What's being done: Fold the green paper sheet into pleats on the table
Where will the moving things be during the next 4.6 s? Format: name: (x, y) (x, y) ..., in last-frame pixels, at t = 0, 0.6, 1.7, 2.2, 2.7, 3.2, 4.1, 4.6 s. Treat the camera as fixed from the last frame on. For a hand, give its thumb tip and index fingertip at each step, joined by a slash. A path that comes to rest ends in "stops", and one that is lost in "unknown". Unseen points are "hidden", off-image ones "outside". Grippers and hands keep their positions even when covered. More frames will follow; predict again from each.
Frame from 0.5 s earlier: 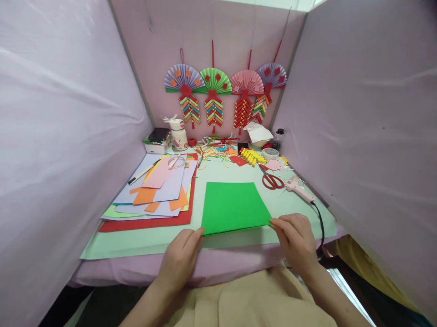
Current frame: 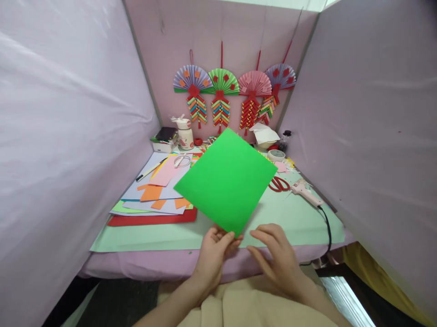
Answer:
green paper sheet: (228, 180) (243, 201) (236, 199) stops
left hand: (236, 230)/(230, 227) (262, 262)/(261, 248) (223, 229)/(226, 226) (216, 225)/(216, 228) (216, 220)/(212, 223) (216, 221)/(207, 222) stops
right hand: (256, 246)/(252, 233) (270, 231)/(258, 226) (261, 228)/(255, 226) (259, 226)/(257, 228) (260, 221)/(263, 225) (260, 220)/(269, 224) stops

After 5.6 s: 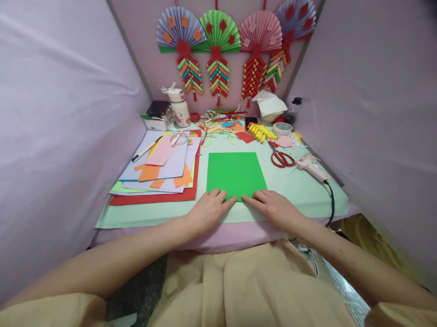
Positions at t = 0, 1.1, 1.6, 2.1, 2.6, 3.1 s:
left hand: (224, 207)/(237, 199) (228, 213)/(228, 201) (214, 215)/(214, 201) (218, 212)/(216, 202) (231, 203)/(235, 197) (235, 199)/(233, 202)
right hand: (259, 206)/(243, 199) (252, 212)/(249, 197) (266, 213)/(262, 198) (265, 209)/(263, 202) (252, 206)/(252, 195) (240, 196)/(241, 201)

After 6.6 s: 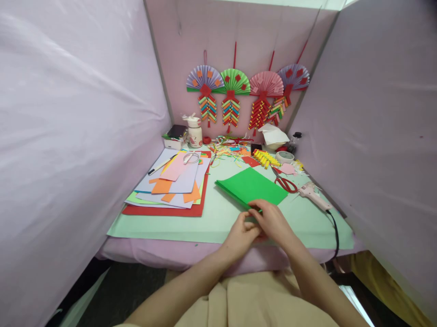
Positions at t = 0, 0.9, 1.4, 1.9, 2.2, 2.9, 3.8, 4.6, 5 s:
green paper sheet: (253, 188) (244, 192) stops
left hand: (261, 228)/(257, 218) (235, 217)/(236, 217) (230, 211)/(229, 214) (224, 208)/(218, 210) (224, 207)/(214, 209) (224, 208)/(213, 205) (225, 207)/(213, 205) (223, 205)/(222, 204) (229, 220)/(239, 210)
right hand: (252, 209)/(247, 207) (250, 216)/(246, 218) (252, 214)/(252, 218) (260, 213)/(263, 217) (263, 212)/(267, 218) (263, 212)/(271, 218) (265, 213)/(273, 218) (265, 214)/(265, 210) (262, 224)/(249, 213)

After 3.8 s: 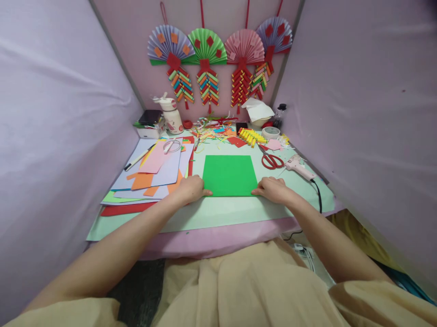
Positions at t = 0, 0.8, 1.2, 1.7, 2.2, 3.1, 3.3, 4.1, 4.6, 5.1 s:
left hand: (212, 192)/(200, 192) (210, 191)/(209, 189) (217, 205)/(227, 193) (231, 208)/(230, 200) (232, 208)/(230, 198) (219, 210)/(211, 195) (220, 209)/(212, 194) (228, 208)/(227, 193) (229, 209)/(226, 193) (251, 210)/(249, 190)
right hand: (253, 192)/(260, 196) (253, 193)/(252, 189) (250, 203)/(237, 194) (240, 204)/(233, 195) (237, 205)/(234, 197) (257, 206)/(254, 194) (258, 205)/(254, 194) (229, 211)/(226, 194) (248, 211)/(246, 194) (257, 210)/(255, 193)

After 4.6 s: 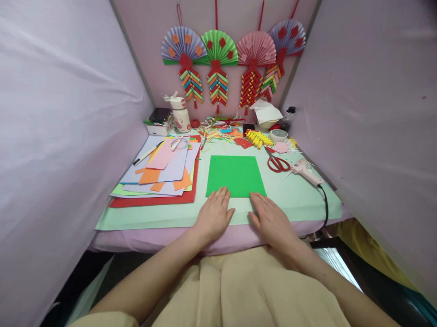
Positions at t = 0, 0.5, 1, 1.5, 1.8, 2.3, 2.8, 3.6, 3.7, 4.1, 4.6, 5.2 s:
green paper sheet: (235, 175) (235, 175) (235, 176) (235, 175) (236, 172) (230, 168) (229, 171) (230, 173) (230, 173) (228, 170) stops
left hand: (233, 209)/(231, 193) (255, 212)/(254, 192) (232, 215)/(225, 191) (229, 206)/(223, 191) (227, 191)/(228, 192) (230, 189)/(228, 192) (228, 188)/(227, 193) (217, 182)/(215, 187) (215, 181)/(213, 186) (207, 181)/(209, 184) (200, 180)/(205, 182) (198, 181)/(205, 182)
right hand: (252, 212)/(251, 195) (261, 212)/(260, 195) (262, 211)/(261, 195) (258, 199)/(257, 194) (257, 193)/(256, 193) (233, 187)/(233, 189) (234, 188)/(237, 191) (243, 186)/(250, 190) (244, 186)/(252, 190) (252, 183)/(250, 187) (257, 182)/(252, 184) (256, 182)/(255, 184)

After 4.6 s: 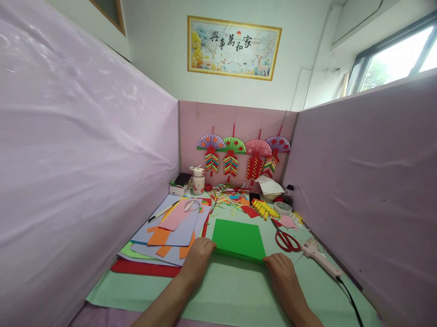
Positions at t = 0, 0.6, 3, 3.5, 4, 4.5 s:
green paper sheet: (238, 240) (238, 239) (253, 228) (240, 246) stops
left hand: (211, 249)/(215, 251) (209, 250)/(214, 252) (251, 313)/(258, 316) (235, 278)/(238, 278) (233, 270)/(234, 274) (228, 266)/(228, 272)
right hand: (269, 261)/(264, 264) (268, 261)/(267, 264) (265, 263)/(259, 265) (252, 273)/(250, 277) (246, 270)/(245, 275) (254, 270)/(254, 276)

